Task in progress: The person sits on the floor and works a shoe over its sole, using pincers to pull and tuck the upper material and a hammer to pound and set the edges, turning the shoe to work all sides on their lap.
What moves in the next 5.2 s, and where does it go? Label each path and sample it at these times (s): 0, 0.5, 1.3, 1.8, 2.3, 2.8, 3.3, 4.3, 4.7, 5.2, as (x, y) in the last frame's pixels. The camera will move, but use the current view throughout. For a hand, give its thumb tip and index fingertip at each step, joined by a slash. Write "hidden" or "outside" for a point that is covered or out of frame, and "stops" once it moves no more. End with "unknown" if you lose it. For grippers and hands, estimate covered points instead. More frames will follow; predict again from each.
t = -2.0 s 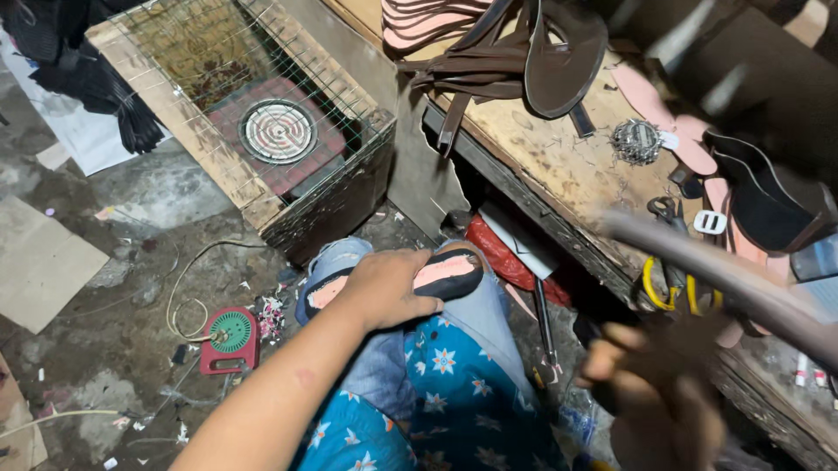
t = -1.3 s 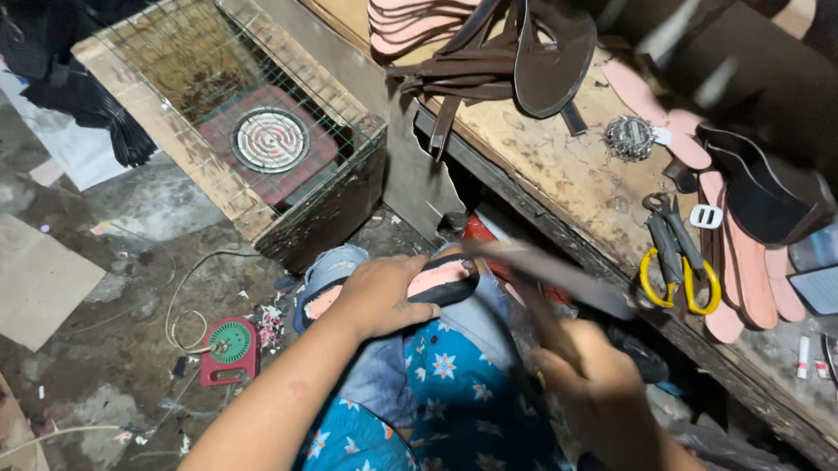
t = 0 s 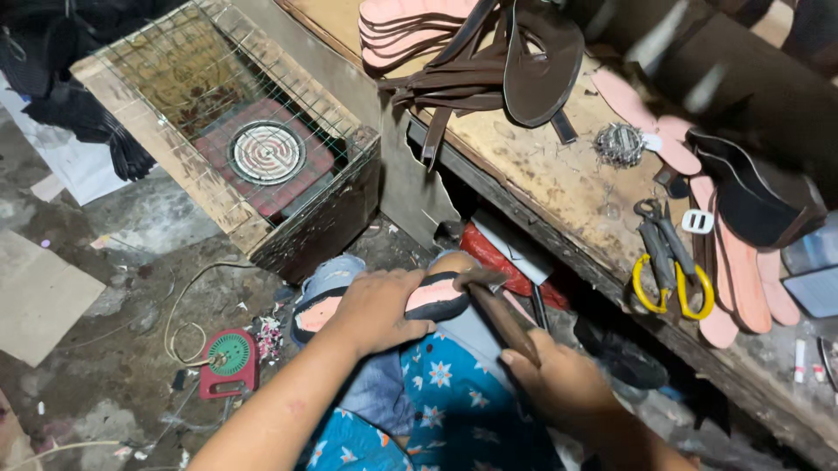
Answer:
black shoe on a wooden last: (385, 304) (376, 304) (342, 314) (315, 327) (301, 342) (281, 379) (307, 366) (270, 307) (335, 308) (409, 305)
cobbler's hammer with wooden handle: (495, 307) (498, 307) (472, 321) (447, 306) (432, 285) (436, 268) (356, 268) (306, 301) (426, 299) (531, 305)
left hand: (430, 330)/(421, 277) (456, 317)/(436, 269) (380, 339)/(344, 272) (349, 351)/(312, 281) (336, 368)/(293, 295) (187, 309)/(249, 271) (247, 273)/(280, 284) (163, 291)/(192, 294) (237, 281)/(269, 291) (375, 311)/(363, 300)
right hand: (515, 359)/(537, 351) (523, 371)/(531, 363) (480, 382)/(460, 329) (466, 365)/(467, 293) (470, 354)/(471, 286) (444, 334)/(439, 293) (360, 328)/(358, 316) (283, 355)/(293, 314) (433, 339)/(433, 322) (532, 348)/(546, 310)

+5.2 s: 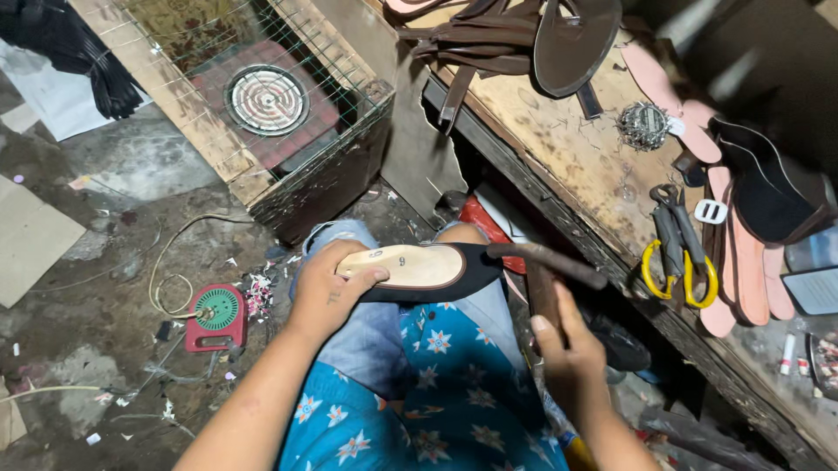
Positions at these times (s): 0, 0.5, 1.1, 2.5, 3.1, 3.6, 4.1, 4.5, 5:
black shoe on a wooden last: (419, 271) (434, 275) (435, 278) (416, 255) (420, 273) (424, 263) (422, 251) stops
cobbler's hammer with wooden handle: (541, 281) (497, 236) (534, 290) (487, 288) (551, 292) (510, 255) (506, 275) (523, 268) (527, 274)
left hand: (384, 274)/(371, 262) (411, 286)/(398, 263) (410, 288)/(398, 266) (408, 242)/(370, 245) (406, 306)/(387, 253) (388, 280)/(421, 232) (383, 281)/(410, 223) (396, 275)/(412, 219) (388, 273)/(410, 228)
right hand: (539, 324)/(555, 287) (513, 275)/(513, 232) (539, 321)/(551, 288) (494, 317)/(497, 292) (551, 333)/(568, 296) (514, 295)/(529, 254) (506, 308)/(520, 281) (521, 298)/(531, 276) (535, 303)/(544, 285)

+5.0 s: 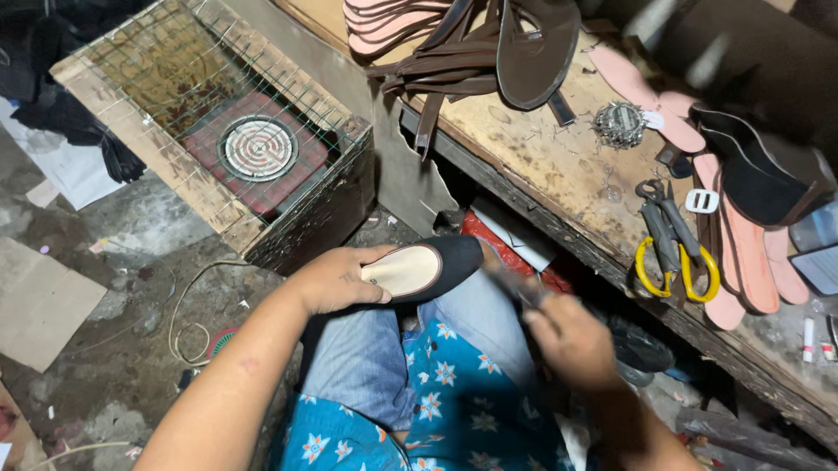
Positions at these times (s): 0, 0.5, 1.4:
black shoe on a wooden last: (414, 271) (414, 274) (414, 311)
cobbler's hammer with wooden handle: (517, 288) (535, 263) (498, 288)
left hand: (381, 303)/(399, 255) (381, 303)/(396, 255) (396, 349)/(401, 279)
right hand: (528, 316)/(535, 297) (539, 293)/(544, 264) (518, 334)/(526, 289)

